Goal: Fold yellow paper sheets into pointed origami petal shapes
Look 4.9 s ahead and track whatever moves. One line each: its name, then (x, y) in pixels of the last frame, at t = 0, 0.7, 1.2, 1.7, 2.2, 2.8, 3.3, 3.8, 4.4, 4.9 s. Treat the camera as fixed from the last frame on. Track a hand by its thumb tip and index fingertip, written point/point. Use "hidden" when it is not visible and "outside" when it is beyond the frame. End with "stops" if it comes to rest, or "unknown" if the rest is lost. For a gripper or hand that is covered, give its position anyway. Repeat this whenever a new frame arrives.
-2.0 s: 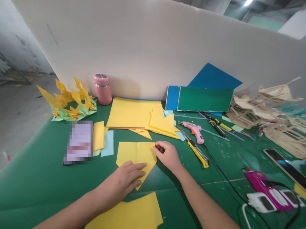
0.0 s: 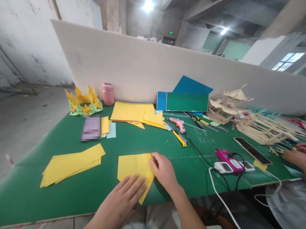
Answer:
left hand: (132, 202)/(147, 185) (133, 200)/(149, 187) (145, 191)/(145, 188) (145, 186)/(144, 191) (143, 177)/(136, 162) (143, 181)/(140, 160) stops
right hand: (151, 158)/(148, 158) (141, 201)/(139, 190) (150, 158)/(149, 150) (151, 156)/(148, 150) (142, 161)/(138, 167) (142, 170)/(137, 171) stops

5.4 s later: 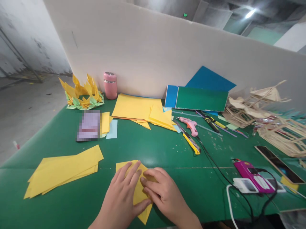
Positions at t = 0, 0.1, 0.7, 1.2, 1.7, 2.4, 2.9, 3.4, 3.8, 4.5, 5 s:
pointed folded yellow paper: (138, 187) (138, 187) (139, 188) (139, 187) (138, 189) (135, 188) (133, 188) (133, 189) (135, 191) (137, 185) (141, 180)
left hand: (146, 194)/(144, 172) (146, 194)/(143, 172) (143, 193)/(142, 174) (143, 193)/(142, 172) (146, 194)/(144, 174) (133, 183)/(123, 161) (133, 184)/(124, 162) (119, 180)/(118, 163) (122, 177)/(125, 168) (129, 173)/(136, 181) (131, 174)/(142, 172)
right hand: (146, 185)/(138, 183) (147, 184)/(139, 185) (160, 181)/(156, 188) (165, 185)/(159, 190) (148, 191)/(137, 180) (145, 191)/(138, 179) (142, 193)/(135, 182) (142, 193)/(134, 182) (142, 194)/(132, 182) (143, 185)/(139, 174) (149, 180)/(142, 170)

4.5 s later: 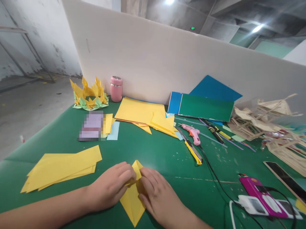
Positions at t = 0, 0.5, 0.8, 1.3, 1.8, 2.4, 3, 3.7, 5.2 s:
pointed folded yellow paper: (133, 191) (138, 186) stops
left hand: (126, 178)/(132, 186) (128, 178)/(140, 178) (131, 189)/(142, 182) (130, 192)/(142, 185) (131, 193)/(143, 184) (122, 194)/(136, 183) (123, 194)/(133, 194) (128, 185)/(138, 171) (132, 175)/(135, 171)
right hand: (139, 192)/(137, 179) (146, 188)/(140, 175) (147, 186)/(140, 177) (148, 186)/(140, 176) stops

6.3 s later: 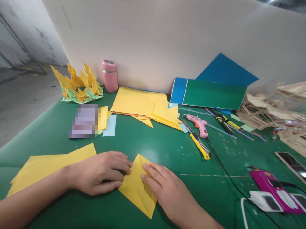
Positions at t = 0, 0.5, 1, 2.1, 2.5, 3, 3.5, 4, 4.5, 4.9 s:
pointed folded yellow paper: (140, 184) (143, 180) (145, 179) (149, 178) stops
left hand: (124, 182)/(123, 194) (131, 181)/(125, 184) (141, 183)/(141, 172) (146, 177)/(148, 170) (145, 176)/(151, 165) (142, 178)/(148, 164) (145, 176)/(151, 164) (143, 176)/(150, 165) stops
right hand: (152, 184)/(140, 176) (153, 178)/(144, 171) (148, 174)/(147, 164) (161, 154)/(156, 156) (164, 157)/(156, 159) (165, 157)/(155, 157) (164, 161)/(156, 158) (163, 160)/(155, 157) (163, 161)/(154, 158) (164, 162)/(155, 160)

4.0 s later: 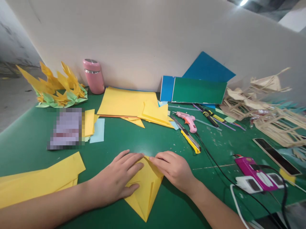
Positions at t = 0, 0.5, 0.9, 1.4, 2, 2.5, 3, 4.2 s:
left hand: (138, 182)/(143, 169) (138, 182)/(143, 169) (137, 182)/(144, 169) (137, 182)/(150, 164) (138, 181)/(149, 165) (139, 181)/(148, 165) (138, 181)/(148, 165) (140, 180)/(146, 163)
right hand: (156, 163)/(148, 160) (156, 164)/(148, 162) (157, 165)/(149, 164) (157, 165)/(149, 164) (160, 163)/(151, 166) (161, 162)/(153, 167) (154, 161)/(142, 158) (148, 166)/(149, 165)

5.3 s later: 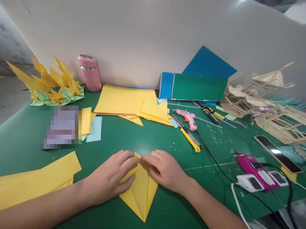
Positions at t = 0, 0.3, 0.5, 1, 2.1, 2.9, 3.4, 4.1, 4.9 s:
left hand: (132, 171)/(141, 164) (127, 154)/(129, 150) (125, 150)/(128, 147) (125, 154)/(128, 148) (125, 163)/(130, 170) (125, 161)/(126, 172) (123, 162)/(129, 170) (124, 162)/(130, 170) (128, 161)/(125, 164)

